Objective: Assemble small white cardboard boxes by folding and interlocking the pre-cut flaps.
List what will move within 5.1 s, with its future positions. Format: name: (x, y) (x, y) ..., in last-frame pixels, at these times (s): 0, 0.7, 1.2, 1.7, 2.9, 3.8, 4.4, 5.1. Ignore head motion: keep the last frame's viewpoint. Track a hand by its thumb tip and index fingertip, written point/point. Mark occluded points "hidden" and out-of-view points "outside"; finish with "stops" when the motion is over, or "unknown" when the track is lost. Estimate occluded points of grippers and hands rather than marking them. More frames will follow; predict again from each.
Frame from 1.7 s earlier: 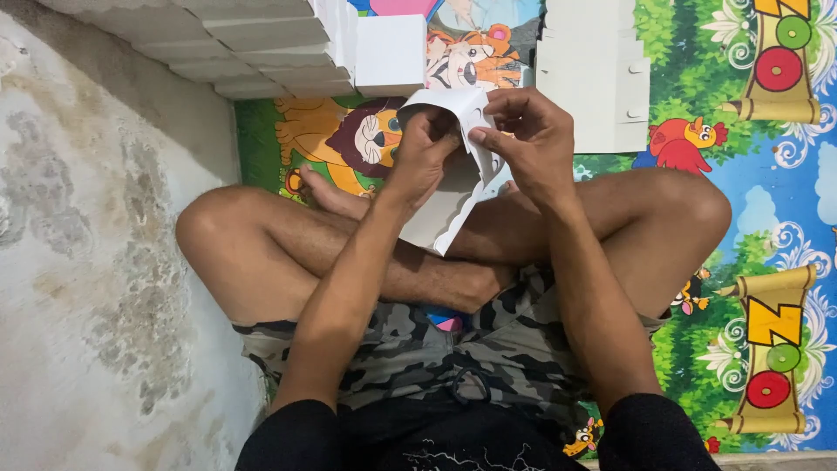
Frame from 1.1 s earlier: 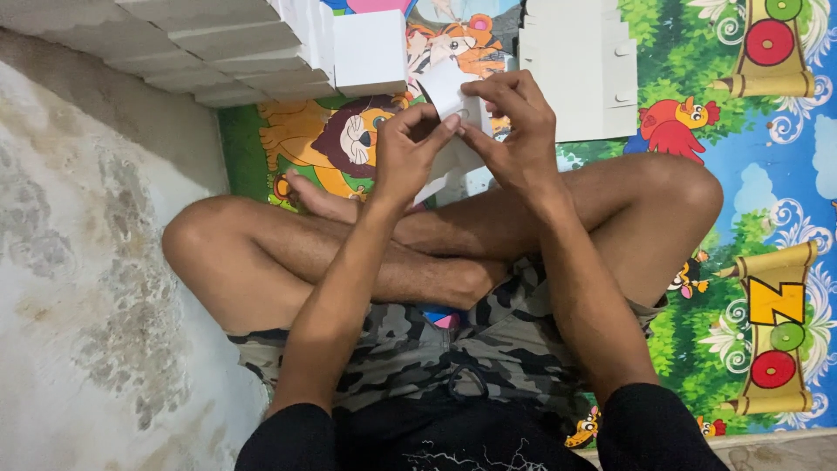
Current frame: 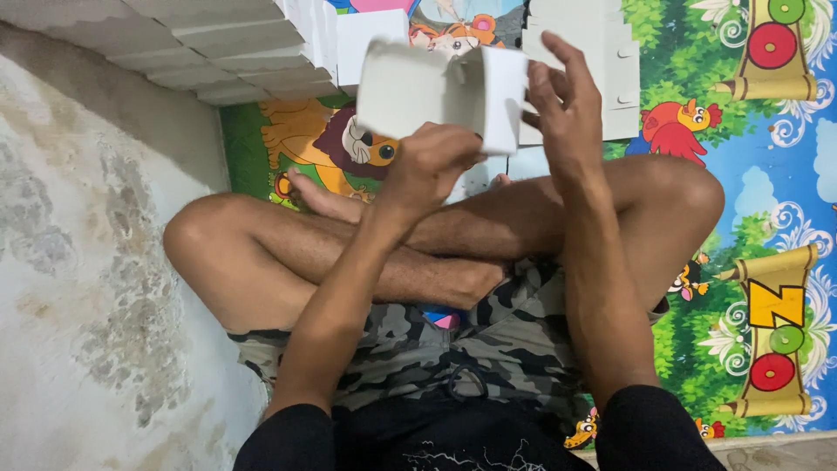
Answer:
small white cardboard box: (439, 94) (468, 66) (444, 70) (452, 69) (454, 84) (488, 116) (475, 100) (457, 100)
left hand: (483, 155)/(481, 151) (449, 123)/(389, 69) (395, 90)/(380, 53) (439, 130)/(379, 57) (441, 113)/(401, 63) (460, 125)/(443, 78) (424, 108)/(427, 54) (426, 132)/(404, 46)
right hand: (537, 68)/(542, 36) (525, 71)/(531, 43) (490, 106)/(506, 55) (500, 97)/(489, 109) (511, 95)/(503, 71) (514, 88)/(517, 113) (509, 91)/(535, 65) (504, 92)/(496, 94)

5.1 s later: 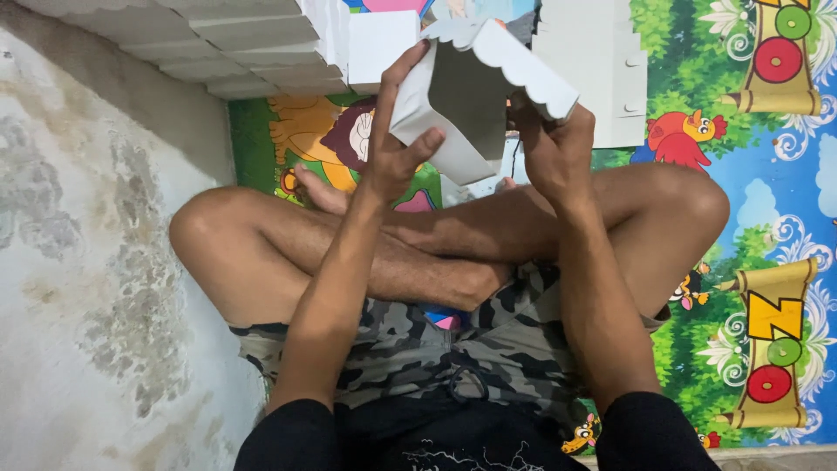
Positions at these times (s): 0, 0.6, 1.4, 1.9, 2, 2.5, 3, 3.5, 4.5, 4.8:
small white cardboard box: (471, 102) (449, 111) (473, 99) (468, 97) (467, 98) (470, 89) (460, 111) (464, 96) (476, 110) (478, 113)
left hand: (440, 132)/(421, 46) (443, 114)/(419, 40) (492, 160)/(466, 75) (494, 147)/(467, 85) (498, 161)/(468, 88) (398, 137)/(430, 69) (427, 93)/(420, 60) (416, 97)/(413, 57) (441, 136)/(407, 51) (437, 120)/(412, 47)
right hand: (518, 96)/(509, 98) (499, 165)/(479, 107) (494, 114)/(478, 69) (489, 112)/(478, 70) (486, 110)/(474, 66) (473, 136)/(491, 64) (434, 187)/(437, 104) (494, 121)/(540, 52) (524, 118)/(553, 57) (529, 110)/(553, 39)

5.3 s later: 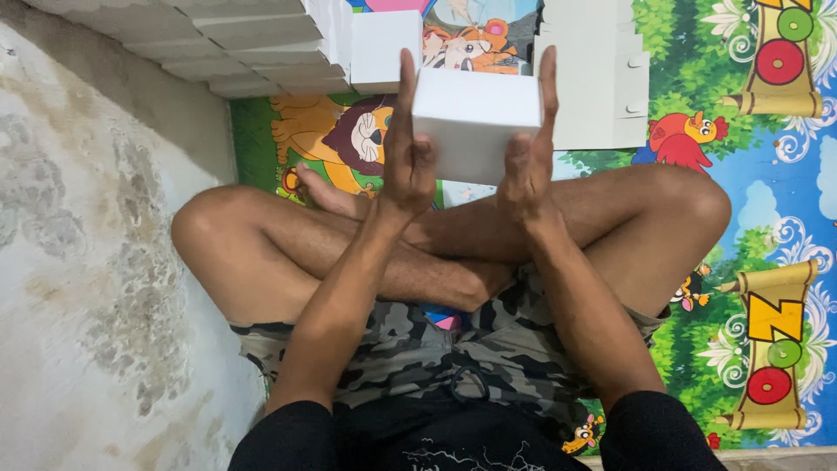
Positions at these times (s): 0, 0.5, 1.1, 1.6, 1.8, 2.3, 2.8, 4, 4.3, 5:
small white cardboard box: (475, 123) (483, 124) (453, 111) (456, 118) (465, 129) (500, 113) (448, 92) (477, 76) stops
left hand: (422, 141)/(404, 62) (437, 123)/(415, 59) (404, 101)/(388, 57) (407, 111)/(391, 66) (418, 113)/(400, 64) (468, 129)/(459, 61) (409, 95)/(396, 64) (447, 112)/(458, 90) (450, 114)/(455, 92) (442, 112)/(421, 67)
right hand: (518, 140)/(551, 59) (537, 111)/(548, 52) (494, 115)/(514, 65) (505, 113)/(493, 90) (519, 110)/(523, 70) (558, 79)/(516, 87) (451, 134)/(463, 91) (481, 119)/(481, 96) (478, 120)/(479, 97) (513, 105)/(540, 63)

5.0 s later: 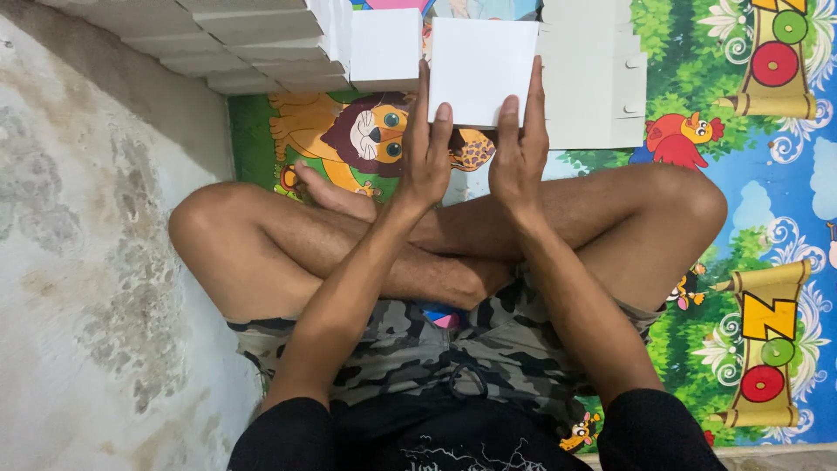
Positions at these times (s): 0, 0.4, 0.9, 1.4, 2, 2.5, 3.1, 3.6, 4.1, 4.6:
small white cardboard box: (481, 72) (457, 85) (472, 105) (469, 115) (473, 118) (466, 129) (451, 115) (457, 98) (466, 78) (465, 76)
left hand: (442, 109)/(421, 63) (418, 93)/(400, 45) (434, 105)/(410, 48) (425, 104)/(408, 53) (435, 97)/(422, 44) (425, 100)/(441, 78) (398, 89)/(408, 45) (416, 92)/(383, 44) (431, 100)/(408, 49) (429, 100)/(413, 59)
right hand: (514, 102)/(541, 60) (490, 111)/(514, 60) (515, 97)/(521, 56) (523, 101)/(523, 58) (524, 99)/(529, 50) (513, 104)/(496, 85) (490, 116)/(525, 45) (505, 104)/(509, 55) (467, 120)/(517, 42) (442, 132)/(521, 45)

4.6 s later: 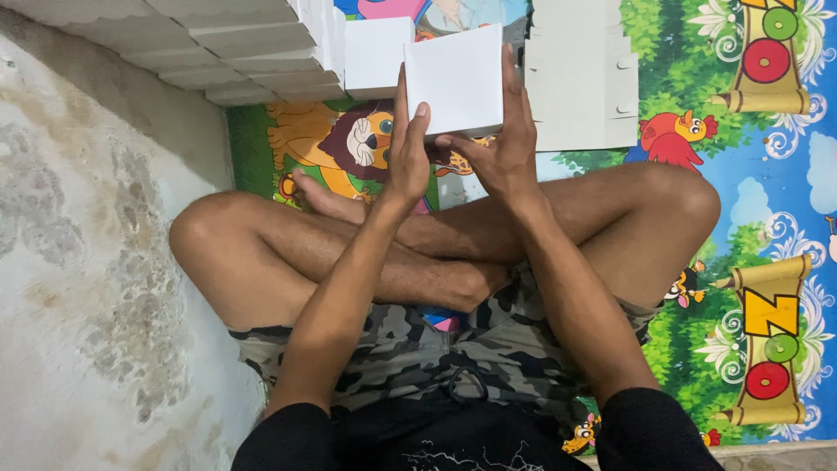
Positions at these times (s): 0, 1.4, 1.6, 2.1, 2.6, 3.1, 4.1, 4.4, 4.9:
small white cardboard box: (455, 81) (464, 76) (472, 71) (445, 83) (443, 98) (441, 97) (463, 122) (465, 127) (487, 115)
left hand: (420, 105)/(404, 66) (444, 133)/(410, 65) (446, 128)/(416, 64) (414, 103)/(388, 53) (408, 107)/(376, 62) (406, 109)/(373, 64) (434, 109)/(406, 52) (437, 115)/(432, 85) (458, 120)/(438, 68)
right hand: (435, 136)/(509, 49) (499, 94)/(511, 47) (504, 92)/(523, 44) (476, 109)/(499, 51) (494, 107)/(490, 73) (489, 112)/(479, 139) (505, 99)/(522, 49) (507, 95)/(498, 79) (535, 86)/(521, 75)

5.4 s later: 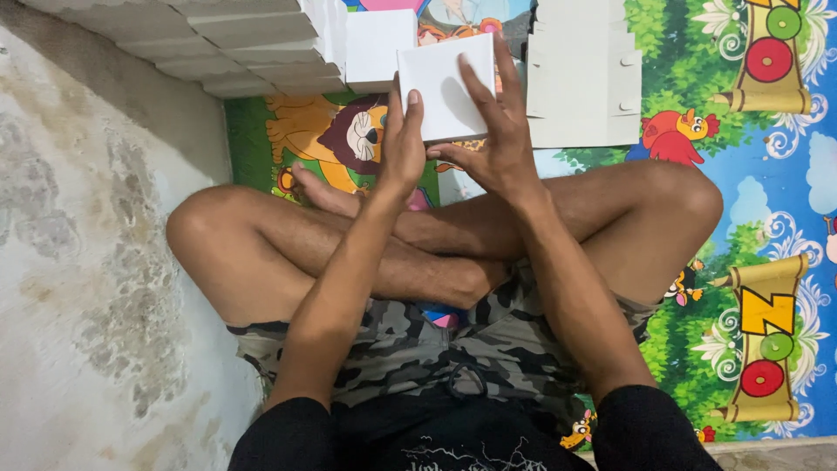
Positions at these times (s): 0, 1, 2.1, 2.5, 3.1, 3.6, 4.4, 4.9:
small white cardboard box: (449, 89) (478, 76) (460, 87) (451, 79) (450, 44) (381, 40) (389, 43) (389, 43)
left hand: (412, 92)/(402, 71) (445, 119)/(425, 57) (428, 98)/(400, 43) (406, 92)/(391, 43) (457, 166)/(450, 165) (455, 181)/(448, 173) (460, 182)/(448, 178) (462, 184)/(451, 177)
right hand: (428, 152)/(462, 62) (454, 118)/(496, 60) (496, 95)/(513, 46) (491, 103)/(508, 52) (479, 57)/(489, 39) (404, 56)/(416, 47) (500, 58)/(533, 56) (437, 36)/(454, 27)

